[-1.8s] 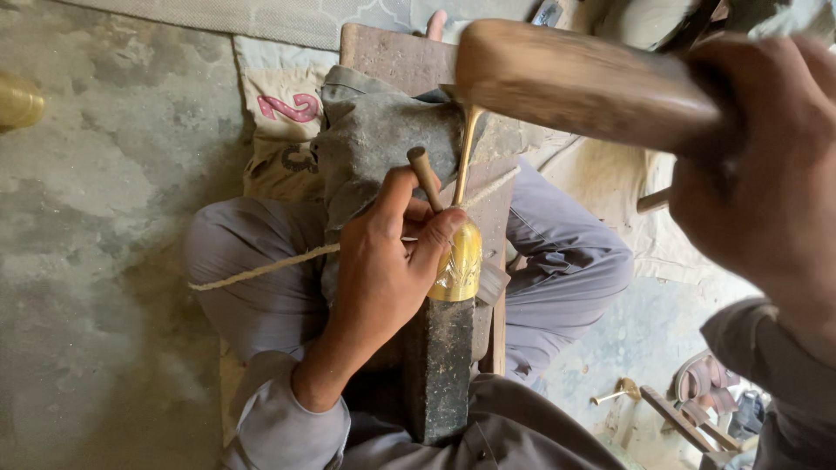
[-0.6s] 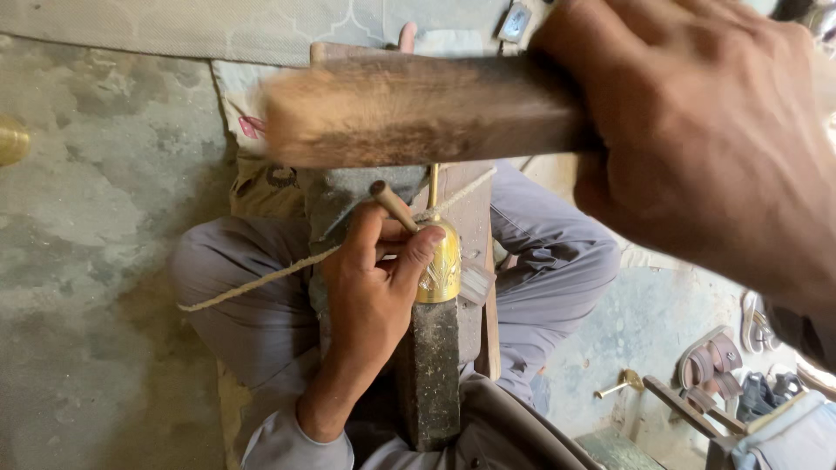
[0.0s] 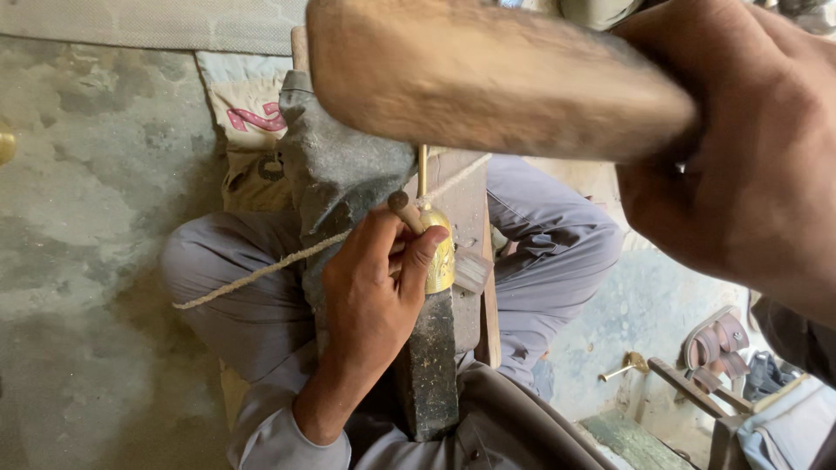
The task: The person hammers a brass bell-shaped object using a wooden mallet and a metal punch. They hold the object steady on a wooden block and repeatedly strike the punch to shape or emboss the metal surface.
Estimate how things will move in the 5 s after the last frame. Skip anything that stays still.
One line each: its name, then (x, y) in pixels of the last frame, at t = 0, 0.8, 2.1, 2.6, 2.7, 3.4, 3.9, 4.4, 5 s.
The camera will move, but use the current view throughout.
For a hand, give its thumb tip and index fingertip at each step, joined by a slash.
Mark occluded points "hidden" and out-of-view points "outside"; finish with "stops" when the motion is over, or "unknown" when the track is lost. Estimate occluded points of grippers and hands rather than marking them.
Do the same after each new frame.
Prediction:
wooden mallet stick: (536, 86) (671, 132) (619, 88) (616, 76) (654, 83) (647, 81) (557, 143) (573, 89) (527, 60)
metal punch: (410, 217) (411, 196) (441, 207) (439, 205) (438, 207) (431, 200) (427, 199) (421, 194) (414, 188)
left hand: (443, 234)/(418, 232) (432, 229)/(418, 179) (455, 244)/(444, 213) (452, 244)/(447, 206) (451, 243)/(446, 209) (449, 235)/(446, 204) (445, 234)/(441, 202) (441, 233)/(436, 204) (433, 225)/(434, 196)
right hand: (629, 118)/(607, 59) (668, 184)/(689, 132) (619, 136)/(612, 77) (615, 136)/(616, 51) (609, 150)/(611, 105) (612, 147)/(610, 90) (628, 134)/(614, 112) (608, 124)/(598, 86) (587, 130)/(573, 74)

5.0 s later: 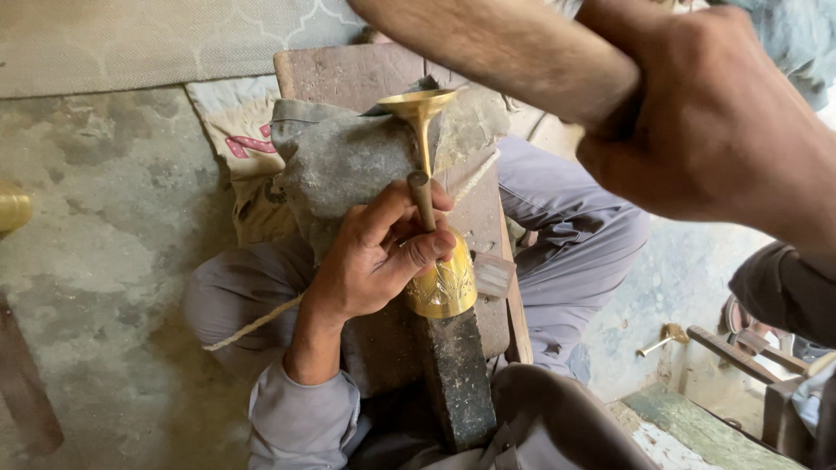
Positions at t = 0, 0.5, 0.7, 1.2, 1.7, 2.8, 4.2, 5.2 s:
wooden mallet stick: (529, 52) (555, 190) (608, 156) (573, 101) (471, 156) (456, 139) (547, 102) (640, 131)
metal punch: (423, 204) (426, 216) (399, 237) (408, 232) (405, 228) (429, 236) (429, 237) (349, 233)
left hand: (448, 241)/(445, 209) (439, 237)/(435, 212) (437, 249)/(417, 245) (440, 244)/(423, 228) (436, 246)/(421, 229) (454, 255)/(439, 237) (457, 258)/(447, 233) (402, 244)/(378, 219)
right hand: (604, 120)/(582, 60) (607, 207)/(602, 166) (583, 212)/(615, 200) (579, 230)/(636, 122) (582, 164)/(541, 120) (573, 179)/(548, 163) (570, 176)/(553, 143) (580, 236)/(599, 200)

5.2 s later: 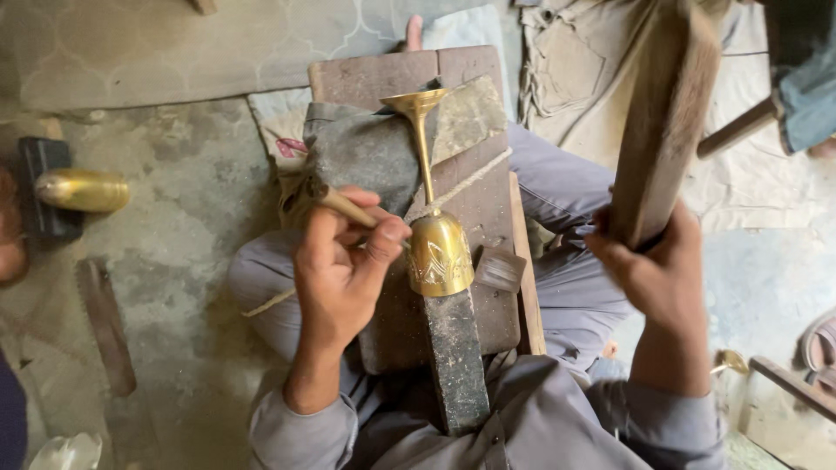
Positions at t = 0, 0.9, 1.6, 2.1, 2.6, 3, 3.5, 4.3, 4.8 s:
wooden mallet stick: (660, 131) (697, 131) (606, 147) (542, 222) (588, 189) (639, 149) (560, 173) (675, 126) (544, 178)
metal punch: (355, 214) (457, 216) (427, 224) (316, 210) (433, 215) (462, 216) (435, 225) stops
left hand: (401, 226)/(383, 204) (463, 248)/(447, 216) (440, 248)/(429, 217) (349, 223)/(327, 200) (451, 245)/(439, 209) (469, 251)/(450, 216) (452, 255)/(429, 226) (453, 251)/(438, 223) (447, 250)/(435, 224)
right hand: (595, 237)/(617, 200) (615, 215)/(643, 173) (627, 192)/(653, 138) (584, 226)/(565, 192) (634, 230)/(632, 175) (636, 192)/(673, 142) (629, 176)/(612, 115) (635, 205)/(639, 149) (622, 179)/(611, 109)

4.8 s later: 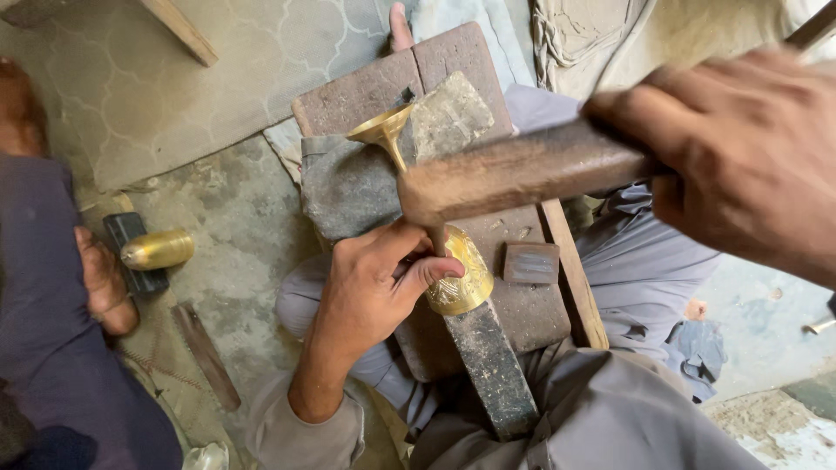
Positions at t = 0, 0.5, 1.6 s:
wooden mallet stick: (555, 163) (542, 169) (541, 102)
right hand: (651, 146)/(620, 66) (645, 147)/(594, 78) (642, 137)/(608, 52)

